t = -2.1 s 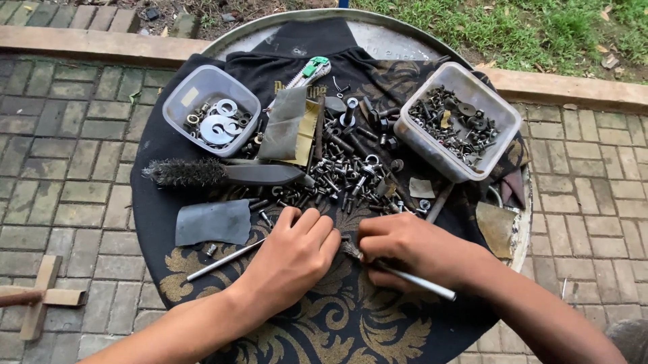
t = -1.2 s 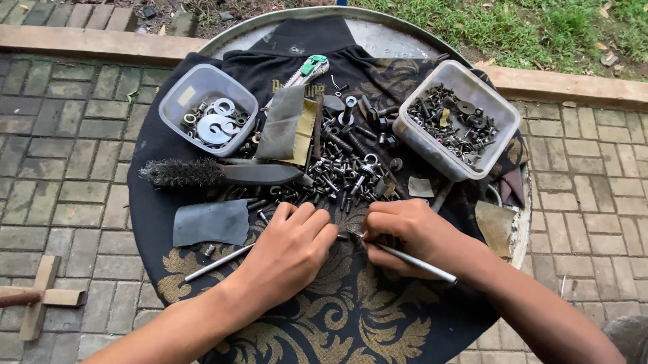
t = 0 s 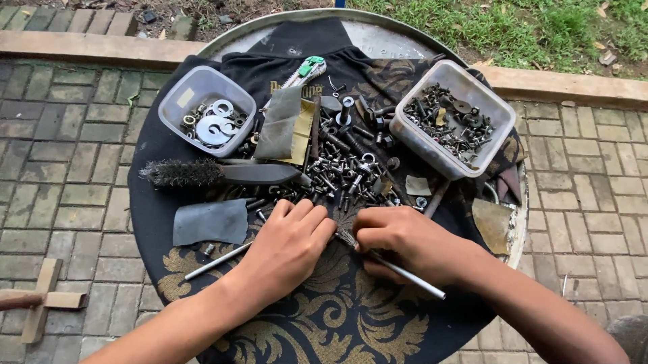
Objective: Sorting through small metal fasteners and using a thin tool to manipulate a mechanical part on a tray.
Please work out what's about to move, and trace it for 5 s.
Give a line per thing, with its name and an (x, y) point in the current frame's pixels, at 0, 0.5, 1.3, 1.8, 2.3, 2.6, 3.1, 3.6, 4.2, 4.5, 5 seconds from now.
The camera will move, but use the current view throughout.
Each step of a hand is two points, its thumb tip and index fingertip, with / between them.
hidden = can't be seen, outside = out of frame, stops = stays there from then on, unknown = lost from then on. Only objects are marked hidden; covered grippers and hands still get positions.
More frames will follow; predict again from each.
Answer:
small dark bolt: (335, 235) (336, 238) (336, 239) (336, 239) (338, 240) (338, 239) (340, 240) (339, 239) (339, 240) (343, 243) (346, 250)
left hand: (323, 235)/(321, 232) (324, 236)/(321, 233) (324, 238)/(322, 234) (325, 238)/(322, 235) (323, 238)/(321, 237) (322, 238)/(320, 236) (324, 238)/(321, 236) (326, 238)/(321, 237) (325, 237)/(321, 237) (331, 247)/(332, 241) (335, 256)/(335, 247)
right hand: (368, 266)/(374, 254) (369, 262)/(374, 252) (370, 269)/(374, 259) (371, 265)/(379, 256) (370, 277)/(378, 264) (372, 272)/(373, 260) (373, 277)/(374, 266) (365, 258)/(372, 247) (366, 247)/(364, 241) (353, 248)/(355, 242) (355, 255)/(360, 247)

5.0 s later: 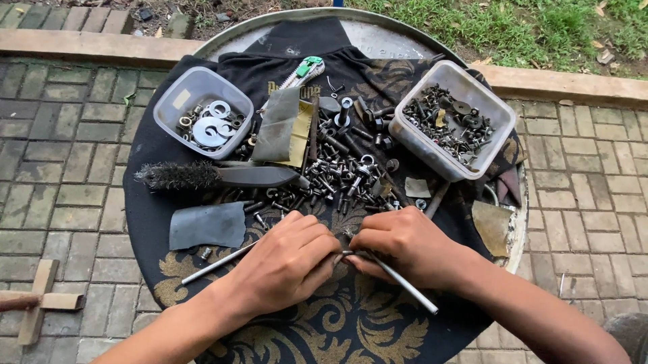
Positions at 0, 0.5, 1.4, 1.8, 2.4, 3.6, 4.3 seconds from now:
thin wire brush with silver tube handle: (393, 274) (403, 260) (402, 256) (399, 258) (396, 266) (406, 255) (403, 257)
small dark bolt: (345, 253) (346, 251) (339, 239) stops
left hand: (334, 259)/(334, 250) (332, 259)/(334, 248) (327, 242)/(324, 242) (326, 243)/(326, 236) (323, 240)/(322, 238) (326, 240)/(326, 235) (322, 249)/(324, 241)
right hand: (355, 258)/(359, 249) (362, 242)/(365, 246) (370, 247)/(373, 237) (364, 249)/(377, 245) (361, 258)/(374, 258) (372, 245)/(382, 239) (368, 250)/(379, 245)

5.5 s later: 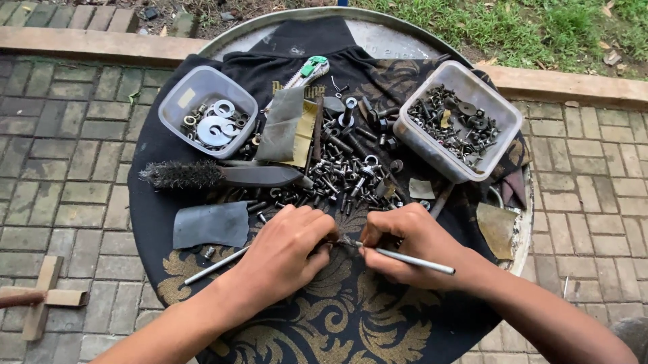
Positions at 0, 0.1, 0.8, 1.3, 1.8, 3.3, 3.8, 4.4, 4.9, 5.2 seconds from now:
thin wire brush with silver tube handle: (399, 257) (401, 256) (401, 250) (400, 259) (401, 260) (399, 260) (401, 268) (399, 270) (399, 268) (399, 280)
left hand: (325, 250)/(328, 237) (325, 250)/(327, 239) (325, 250)/(327, 240) (325, 251)/(332, 235) (327, 249)/(340, 223) (327, 248)/(316, 254) (327, 249)/(319, 252) stops
right hand: (366, 255)/(377, 254) (369, 260)/(381, 258) (365, 256)/(376, 258) (369, 266)/(379, 262) (368, 263)/(376, 259) (369, 263)/(381, 255) (376, 276)/(382, 265) (370, 268)/(376, 263) (370, 262)/(375, 255) (372, 278)/(388, 270)

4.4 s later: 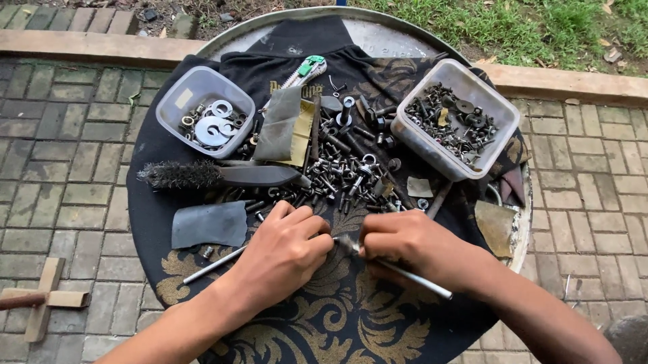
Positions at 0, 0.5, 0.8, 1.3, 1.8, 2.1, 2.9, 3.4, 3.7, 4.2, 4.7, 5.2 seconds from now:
thin wire brush with silver tube handle: (397, 269) (397, 266) (397, 278) (396, 284) (405, 268) (400, 254) (397, 257) (394, 247) (404, 253) (401, 281) (402, 263) (400, 266)
left hand: (326, 246)/(318, 249) (326, 245)/(318, 248) (323, 246)/(319, 248) (322, 252)/(320, 247) (327, 242)/(331, 235) (327, 245)/(328, 242) (325, 245)/(319, 251) (325, 240)/(319, 245) (326, 246)/(320, 248) (320, 252)/(322, 247) stops
right hand: (369, 266)/(374, 261) (368, 261)/(374, 254) (371, 277)/(386, 268) (374, 277)/(389, 268) (375, 271)/(385, 268) (368, 260)/(376, 254) (365, 261)/(375, 256) (357, 239)/(379, 241) (366, 249)/(382, 247) (370, 280)/(388, 276) (362, 259)/(383, 258) (366, 277)/(380, 273)

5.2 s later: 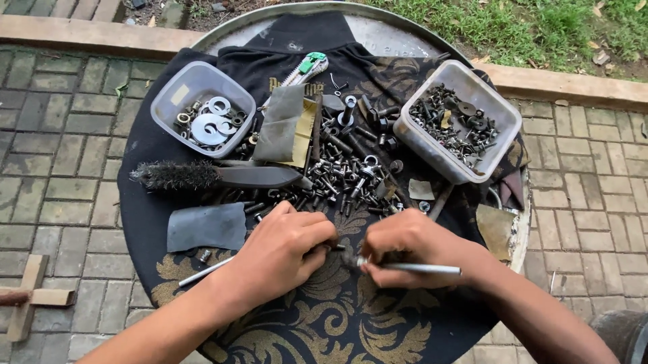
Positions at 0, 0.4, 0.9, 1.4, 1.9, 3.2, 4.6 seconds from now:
right hand: (368, 276)/(382, 273) (368, 276)/(388, 269) (365, 257)/(374, 252) (365, 273)/(384, 271) (364, 265)/(377, 260) (360, 266)/(377, 263) (367, 270)/(387, 263)

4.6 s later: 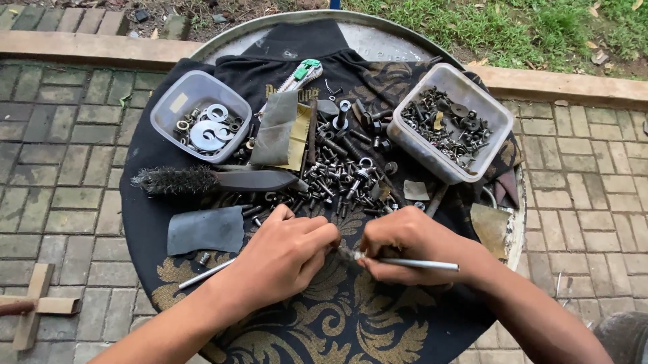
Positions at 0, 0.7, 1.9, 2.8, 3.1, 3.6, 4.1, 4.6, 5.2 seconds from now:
left hand: (320, 248)/(323, 244) (319, 249)/(326, 244) (319, 251)/(334, 239) (324, 253)/(336, 238) (322, 254)/(332, 239) (321, 253)/(334, 237) (321, 252)/(334, 240) (321, 253)/(338, 237) (322, 253)/(338, 237)
right hand: (365, 269)/(384, 262) (364, 266)/(374, 260) (364, 267)/(383, 264) (360, 262)/(377, 260) (359, 265)/(376, 264) (363, 274)/(391, 271) (360, 267)/(379, 265) (364, 274)/(378, 276) (360, 269)/(372, 266)

